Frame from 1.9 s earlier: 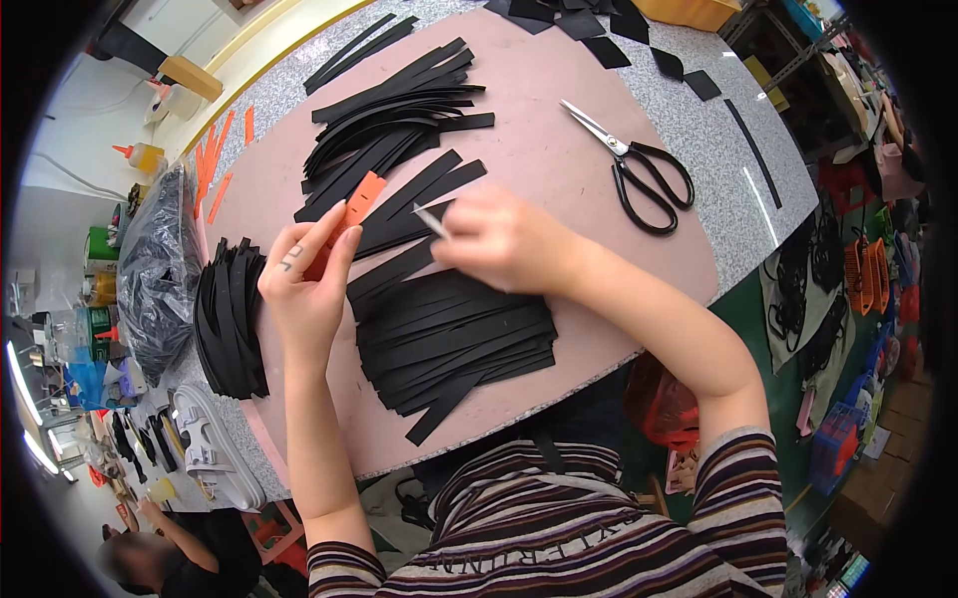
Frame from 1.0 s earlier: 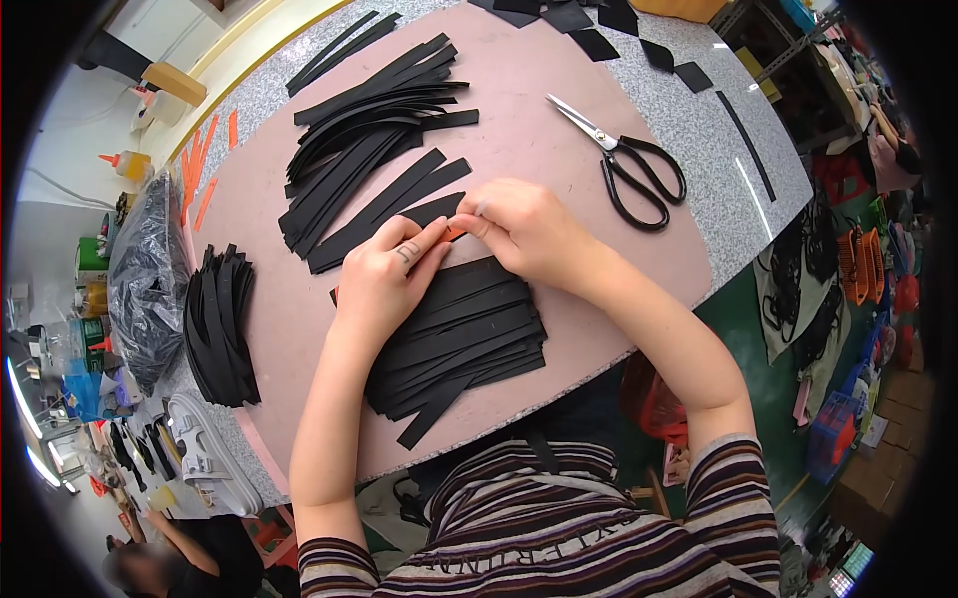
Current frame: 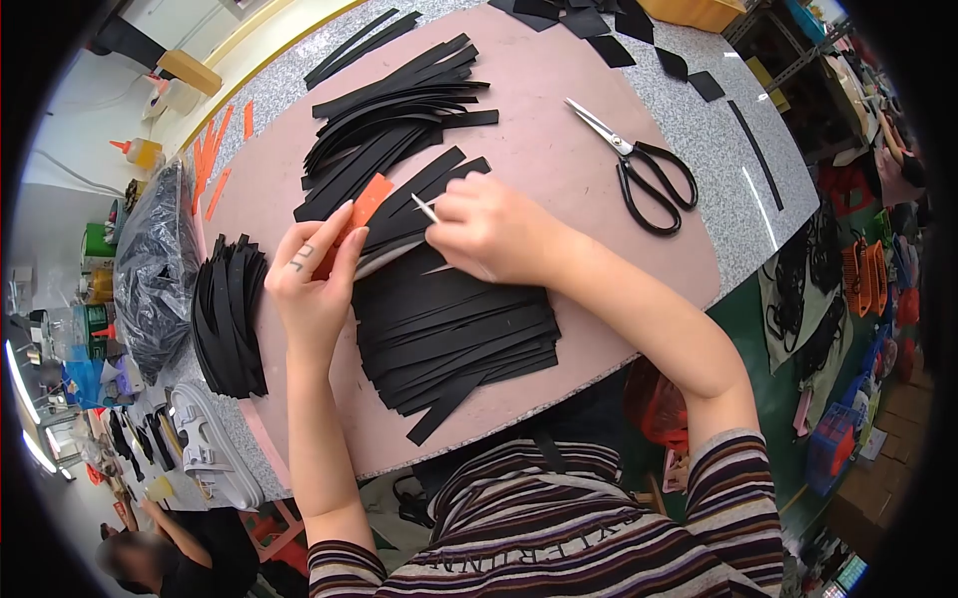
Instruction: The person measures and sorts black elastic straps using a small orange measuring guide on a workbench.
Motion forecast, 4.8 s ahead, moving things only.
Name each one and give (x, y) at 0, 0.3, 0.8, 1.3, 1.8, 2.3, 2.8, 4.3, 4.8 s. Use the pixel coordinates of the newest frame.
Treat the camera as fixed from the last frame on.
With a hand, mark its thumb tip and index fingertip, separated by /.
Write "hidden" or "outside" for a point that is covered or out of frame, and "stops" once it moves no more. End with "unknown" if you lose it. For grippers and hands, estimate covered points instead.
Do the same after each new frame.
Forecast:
orange measuring guide: (344, 229) (389, 237) (440, 255) (452, 269) (449, 273) (446, 243) (443, 247) (387, 275) (436, 232)
thin silver marking pen: (427, 209) (475, 235) (522, 275) (530, 233) (505, 224) (569, 194) (492, 204) (451, 179) (522, 187)
black elastic strap: (412, 266) (430, 273) (463, 265) (463, 265) (463, 265) (463, 265) (463, 265) hidden hidden
left hand: (355, 231)/(346, 200) (396, 244)/(396, 212) (445, 267)/(451, 234) (460, 276)/(471, 252) (461, 281)/(472, 259) (460, 249)/(467, 219) (460, 251)/(466, 229) (398, 280)/(395, 245) (456, 236)/(455, 208)
right hand: (451, 256)/(459, 249) (492, 282)/(487, 271) (530, 309)/(516, 290) (517, 237)/(518, 237) (494, 236)/(498, 240) (542, 186)/(535, 181) (474, 210)/(485, 219) (475, 211)/(458, 197) (506, 175)/(504, 184)

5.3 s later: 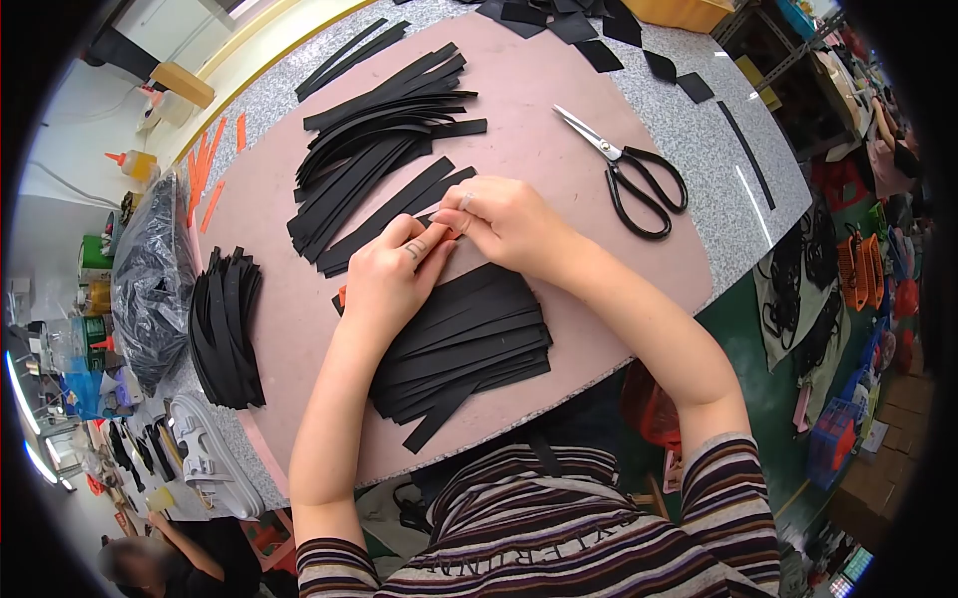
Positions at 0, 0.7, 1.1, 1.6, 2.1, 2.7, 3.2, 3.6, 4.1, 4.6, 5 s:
orange measuring guide: (419, 247) (329, 239) (295, 238) (422, 248) (413, 252) (335, 239) (309, 236) (392, 267) (426, 278) (439, 281) (431, 276)
thin silver marking pen: (446, 211) (425, 197) (441, 256) (518, 201) (438, 213) (424, 205) (437, 254) (447, 258) (569, 231) (497, 235) (471, 211)
black elastic strap: hidden (392, 269) (416, 297) (441, 285) (441, 285) (441, 285) hidden hidden hidden hidden hidden
black elastic strap: hidden (391, 244) (391, 244) hidden hidden (393, 270) (406, 286) (422, 286) (434, 274) stops
left hand: (448, 246)/(447, 223) (342, 237)/(330, 210) (310, 234)/(297, 207) (441, 248)/(439, 221) (443, 248)/(443, 224) (350, 234)/(341, 207) (324, 233)/(311, 205) (404, 273)/(404, 238) (440, 285)/(444, 254) (454, 288)/(465, 263) (444, 283)/(449, 255)
right hand: (444, 216)/(447, 211) (435, 239)/(437, 231) (467, 288)/(457, 280) (498, 193)/(492, 193) (440, 216)/(445, 215) (443, 256)/(437, 241) (468, 286)/(458, 281) (471, 290)/(472, 285) (530, 213)/(516, 203) (480, 247)/(492, 251) (459, 229)/(458, 219)

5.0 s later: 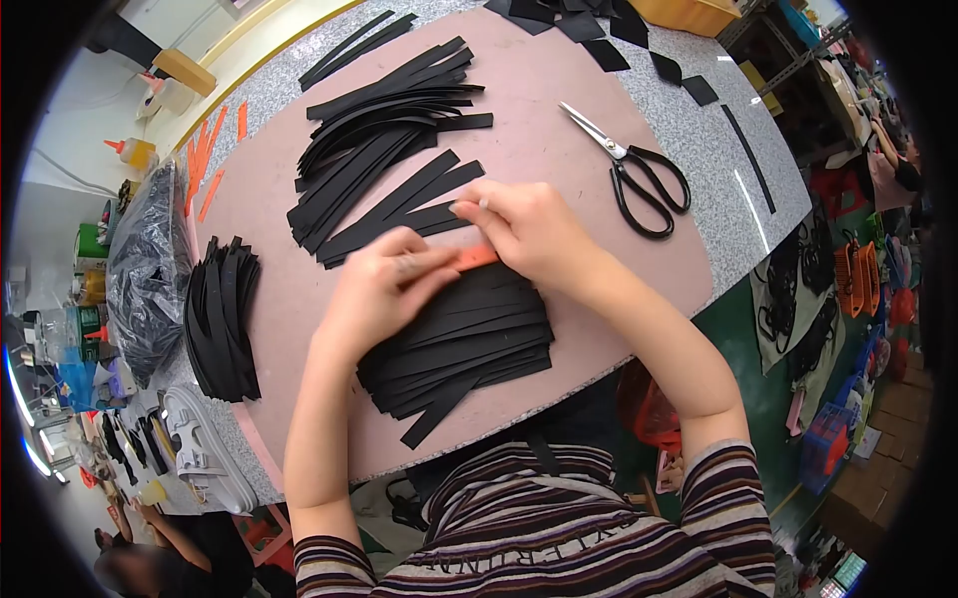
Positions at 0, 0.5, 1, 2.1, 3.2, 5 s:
orange measuring guide: (434, 269) (416, 225) (412, 228) (318, 240) (315, 234) (267, 412)
thin silver marking pen: (476, 205) (545, 176) (467, 176) (422, 218) hidden hidden
black elastic strap: (412, 230) (412, 230) hidden (324, 288) hidden hidden
left hand: (447, 276)/(453, 249) (428, 231)/(431, 203) (431, 231)/(438, 206) (311, 236)/(297, 215) (301, 230)/(300, 211) (252, 485)/(234, 481)
right hand: (464, 222)/(463, 212) (512, 172)/(496, 153) (448, 189)/(459, 197) (404, 212)/(399, 208) (509, 173)/(510, 159) (310, 213)/(294, 197)

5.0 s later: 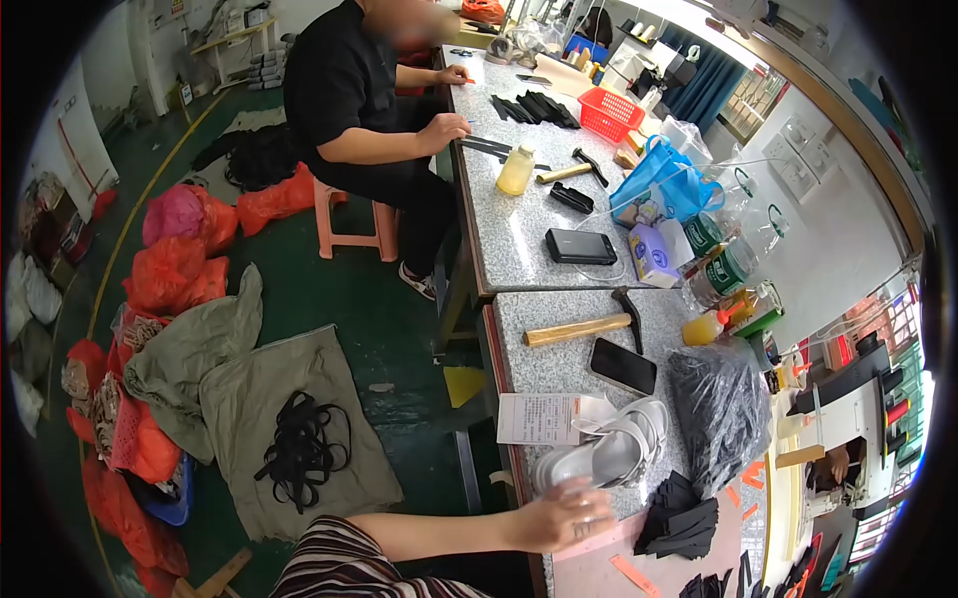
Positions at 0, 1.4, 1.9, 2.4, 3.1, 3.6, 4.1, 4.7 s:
thin silver marking pen: hidden (503, 298) (504, 203) (500, 212) stops
left hand: (590, 540)/(608, 530) (578, 547)/(592, 530) (440, 274)/(443, 268) (497, 164)/(498, 158) (496, 158)/(490, 159) (477, 143)/(473, 139) (484, 133)/(482, 134) (494, 172)/(490, 164)
right hand: outside (526, 329)/(513, 321) (494, 222)/(495, 201) stops

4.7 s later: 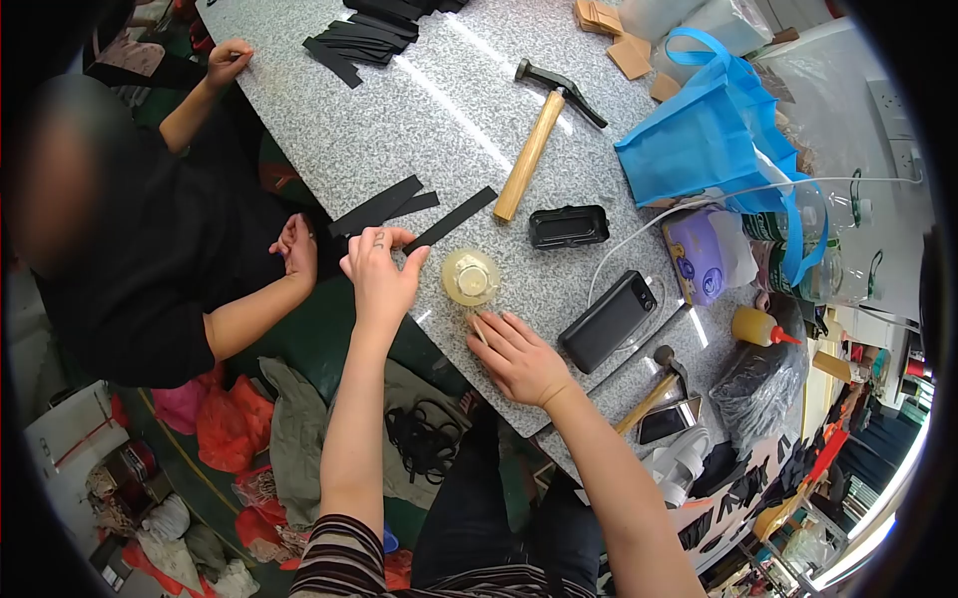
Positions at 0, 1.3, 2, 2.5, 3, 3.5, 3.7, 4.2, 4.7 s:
single black elastic strap: (451, 220) (345, 149) (346, 154) (349, 161) stops
small bunch of black straps: (383, 206) (383, 206) (383, 206) (384, 207) (416, 246) (490, 264) (485, 269) (496, 258) (492, 265)
small bottle of yellow glue: (470, 277) (470, 277) (470, 277) (470, 277) (470, 277) (581, 290) stops
left hand: (424, 252)/(408, 242) (331, 137)/(331, 120) (349, 166)/(334, 151) (383, 217)/(367, 186) (424, 265)/(407, 260) (490, 282)/(484, 249) (463, 260)/(460, 230) (491, 285)/(514, 257) (473, 292)/(473, 268)

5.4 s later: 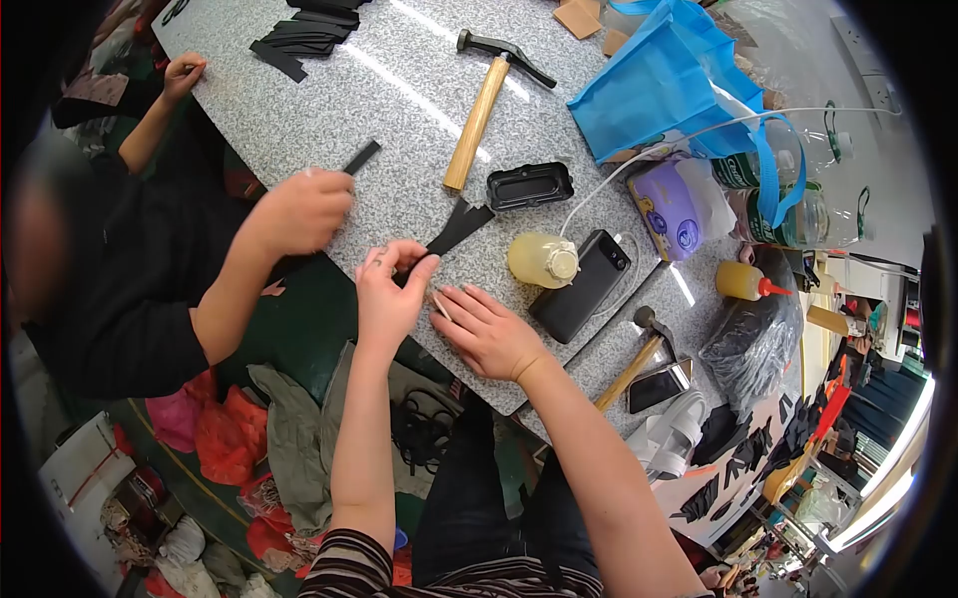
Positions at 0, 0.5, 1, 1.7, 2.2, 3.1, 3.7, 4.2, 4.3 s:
thin silver marking pen: (442, 306) (440, 306) (441, 306) (441, 307) (442, 304) (562, 524) (658, 503) stops
left hand: (435, 261)/(422, 254) (411, 276)/(408, 263) (403, 281)/(408, 265) (403, 282)/(407, 265) (381, 321)/(375, 294) (519, 479)/(506, 461) (551, 472)/(539, 454) (570, 487)/(566, 466) (573, 486)/(571, 467)
right hand: (460, 346)/(435, 314) (460, 346)/(434, 314) (459, 345)/(434, 315) (459, 344)/(434, 314) (461, 345)/(436, 316) (563, 539)/(558, 531) (660, 515)/(655, 507) stops

